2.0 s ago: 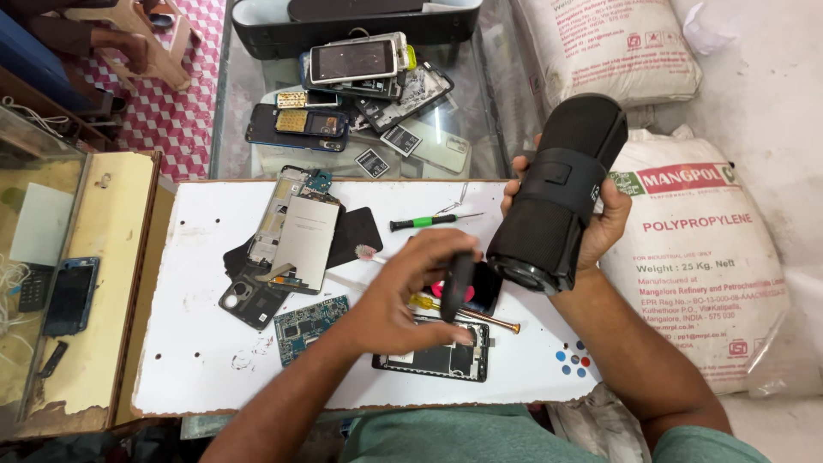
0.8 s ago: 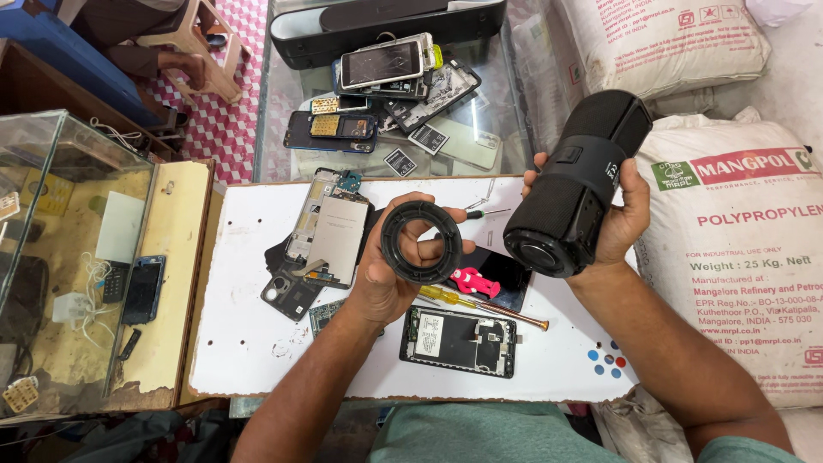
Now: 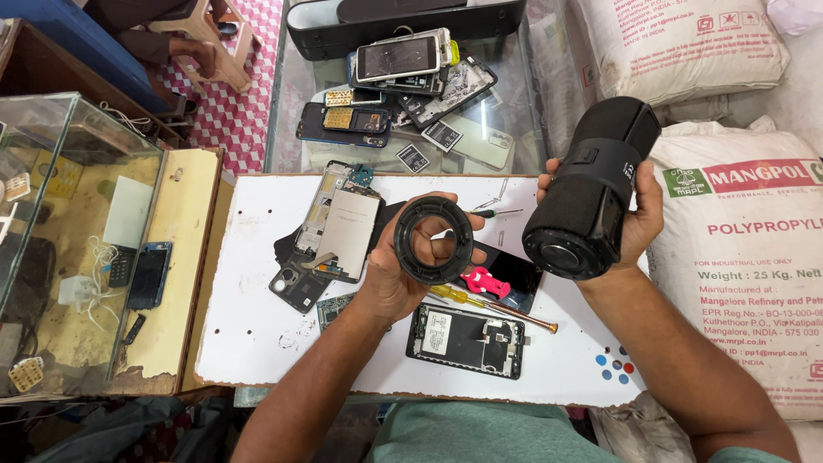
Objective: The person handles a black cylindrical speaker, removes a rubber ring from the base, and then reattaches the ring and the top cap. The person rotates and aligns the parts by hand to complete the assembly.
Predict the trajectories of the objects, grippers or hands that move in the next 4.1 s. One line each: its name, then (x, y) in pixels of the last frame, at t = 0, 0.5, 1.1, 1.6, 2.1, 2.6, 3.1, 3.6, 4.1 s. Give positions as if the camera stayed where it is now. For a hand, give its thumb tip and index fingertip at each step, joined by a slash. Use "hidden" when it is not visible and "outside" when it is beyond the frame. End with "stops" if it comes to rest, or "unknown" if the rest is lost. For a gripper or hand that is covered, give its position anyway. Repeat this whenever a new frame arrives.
black cylindrical speaker: (593, 183) (589, 181) (583, 185) (576, 192) (580, 184) (581, 189) (590, 195) (600, 186) (584, 193)
black rubber ring cap: (433, 239) (436, 237) (455, 242) (487, 263) (464, 247) (454, 240) (441, 231) (468, 243) (449, 233)
left hand: (369, 257)/(451, 199) (389, 263)/(443, 197) (464, 297)/(447, 201) (509, 324)/(488, 222) (494, 298)/(457, 206) (483, 289)/(441, 200) (459, 282)/(428, 192) (499, 293)/(461, 205) (485, 277)/(444, 201)
right hand: (655, 163)/(562, 161) (654, 161)/(572, 151) (642, 166)/(562, 157) (634, 178)/(553, 164) (623, 191)/(577, 165) (602, 208)/(588, 167) (619, 223)/(582, 171) (643, 215)/(596, 141) (600, 236)/(606, 147)

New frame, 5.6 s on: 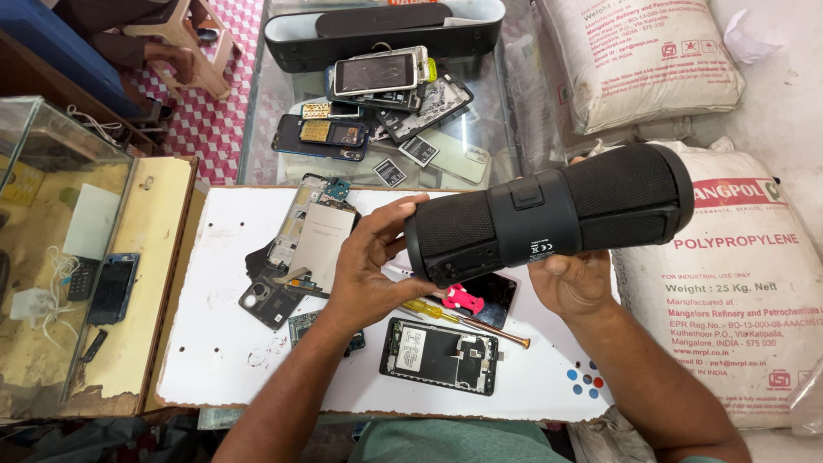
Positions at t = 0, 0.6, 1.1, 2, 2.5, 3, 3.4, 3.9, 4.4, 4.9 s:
black cylindrical speaker: (540, 216) (558, 205) (534, 204) (529, 212) (505, 218) (503, 218) (507, 218) (488, 206) (490, 223) (490, 238)
black rubber ring cap: (414, 243) (428, 231) (426, 223) (411, 212) (386, 215) (385, 215) (385, 215) (361, 203) (373, 214) (380, 233)
left hand: (442, 295)/(415, 210) (465, 293)/(415, 194) (481, 269)/(401, 180) (465, 259)/(397, 170) (433, 253)/(393, 173) (430, 251)/(392, 175) (438, 261)/(388, 171) (416, 249)/(357, 155) (421, 261)/(356, 167) (426, 278)/(365, 192)
right hand: (546, 263)/(562, 190) (565, 238)/(561, 214) (556, 228)/(528, 204) (534, 235)/(520, 211) (534, 258)/(526, 237) (525, 257)/(528, 227) (520, 261)/(528, 231) (701, 248)/(555, 161) (562, 250)/(548, 182) (562, 261)/(545, 201)

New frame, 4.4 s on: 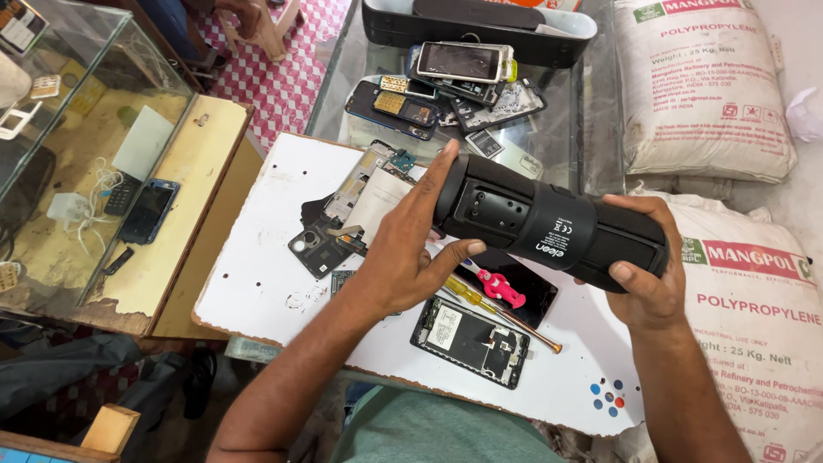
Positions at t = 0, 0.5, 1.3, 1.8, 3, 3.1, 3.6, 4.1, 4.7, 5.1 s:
black cylindrical speaker: (556, 226) (551, 242) (550, 252) (522, 245) (504, 374) stops
black rubber ring cap: (450, 190) (452, 211) (459, 224) (455, 191) (515, 277) (513, 277) (512, 285) (513, 285) (504, 285) (511, 291)
left hand: (484, 247)/(447, 142) (484, 264)/(448, 168) (498, 299)/(459, 178) (505, 261)/(447, 137) (513, 334)/(515, 263) (513, 335)/(516, 264) (516, 336)/(513, 270) (513, 336)/(510, 272) (501, 348)/(504, 269) (482, 310)/(505, 270)
right hand: (617, 269)/(613, 203) (612, 281)/(605, 221) (624, 295)/(603, 229) (607, 268)/(552, 248) (528, 347)/(530, 255) (522, 344)/(529, 257) (530, 349)/(521, 280) (520, 355)/(528, 270) (502, 367)/(526, 269) (511, 364)/(531, 271)

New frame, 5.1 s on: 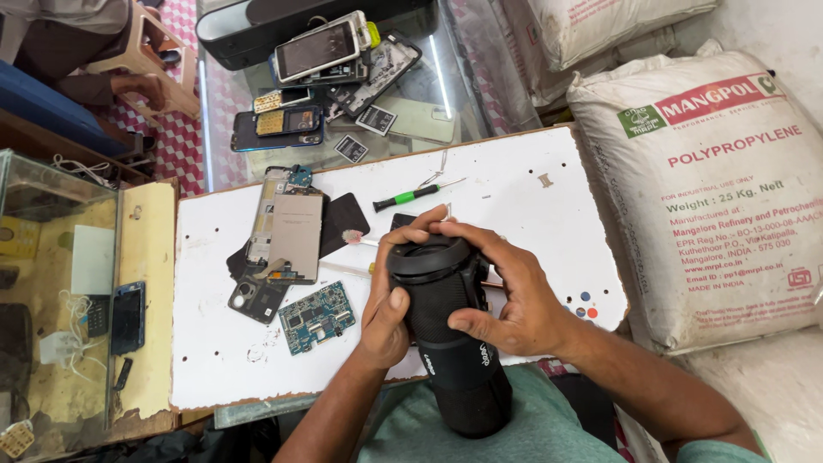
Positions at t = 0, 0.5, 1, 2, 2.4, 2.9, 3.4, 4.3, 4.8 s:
black cylindrical speaker: (454, 342) (461, 341) (463, 345) (485, 333) (496, 331) (489, 335) (485, 341) stops
black rubber ring cap: (430, 257) (444, 261) (447, 263) (490, 239) (510, 240) (494, 243) (488, 249) (490, 246) (487, 254)
left hand: (399, 292)/(425, 237) (429, 298)/(435, 258) (434, 298)/(434, 260) (511, 311)/(455, 218) (503, 298)/(485, 215) (502, 303)/(466, 228) (500, 310)/(461, 239) (476, 277)/(471, 232) (474, 284)/(466, 241)
right hand: (453, 328)/(446, 228) (459, 327)/(463, 243) (460, 323)/(464, 247) (522, 309)/(499, 239) (519, 279)/(506, 232) (503, 276)/(489, 241) (501, 280)/(485, 247) (486, 273)/(471, 239) (485, 280)/(471, 247)

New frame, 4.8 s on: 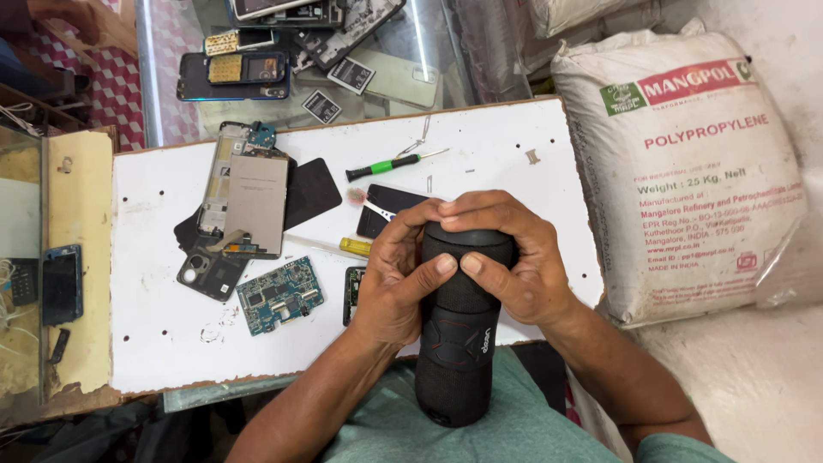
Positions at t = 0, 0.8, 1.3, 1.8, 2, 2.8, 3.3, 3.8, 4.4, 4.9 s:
black cylindrical speaker: (459, 329) (465, 315) (461, 325) (467, 309) (472, 289) (385, 327) (383, 334) (367, 346) (361, 339) (373, 333)
black rubber ring cap: (469, 233) (470, 211) (461, 229) (473, 209) (479, 192) (419, 241) (417, 249) (397, 259) (385, 246) (401, 240)
left hand: (453, 264)/(447, 217) (494, 261)/(459, 191) (477, 268)/(447, 220) (480, 258)/(440, 186) (491, 252)/(492, 208) (394, 282)/(412, 203) (414, 301)/(432, 270) (394, 309)/(416, 267) (375, 292)/(402, 256) (405, 291)/(416, 246)
right hand: (466, 260)/(453, 225) (480, 235)/(466, 203) (470, 247)/(457, 217) (486, 229)/(470, 197) (494, 208)/(478, 179) (438, 275)/(393, 206) (433, 277)/(388, 219) (416, 277)/(366, 226) (404, 239)/(351, 222) (389, 229)/(351, 231)

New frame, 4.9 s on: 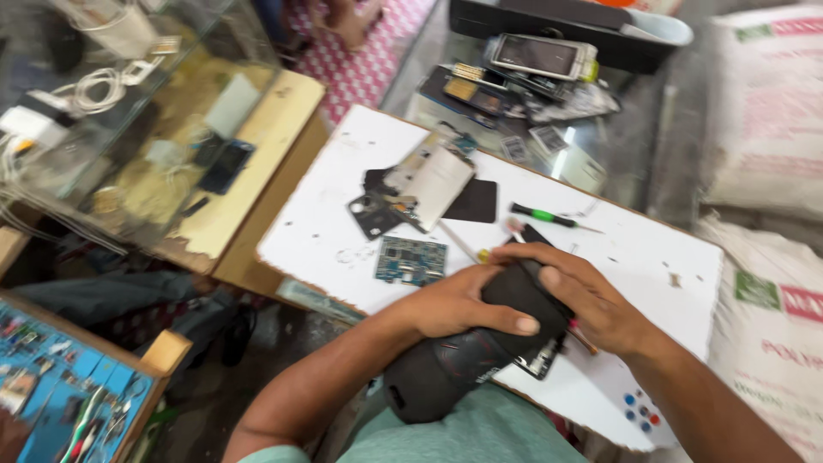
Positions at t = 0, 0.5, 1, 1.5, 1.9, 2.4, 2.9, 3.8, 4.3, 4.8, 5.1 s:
black cylindrical speaker: (475, 345) (574, 339) (588, 349) (587, 347) (590, 354) (591, 360) (588, 359) (563, 388) stops
black rubber ring cap: (547, 286) (590, 252) (625, 268) (618, 265) (623, 270) (631, 277) (628, 275) (596, 296) (593, 294) (596, 299) (596, 302)
left hand: (528, 327)/(542, 300) (604, 300)/(593, 268) (609, 286)/(621, 231) (609, 291)/(614, 242) (612, 294)/(610, 262) (626, 297)/(626, 283) (629, 299)/(620, 284) (590, 317)/(595, 288) (581, 315)/(579, 278) (581, 317)/(584, 283) (580, 320)/(581, 288)
right hand: (551, 270)/(503, 256) (602, 263)/(580, 218) (657, 293)/(636, 257) (644, 284)/(630, 256) (656, 295)/(639, 270) (653, 294)/(643, 264) (649, 294)/(641, 265) (604, 322)/(602, 285) (598, 324)/(600, 285) (593, 320)/(598, 287) (596, 323)/(599, 293)

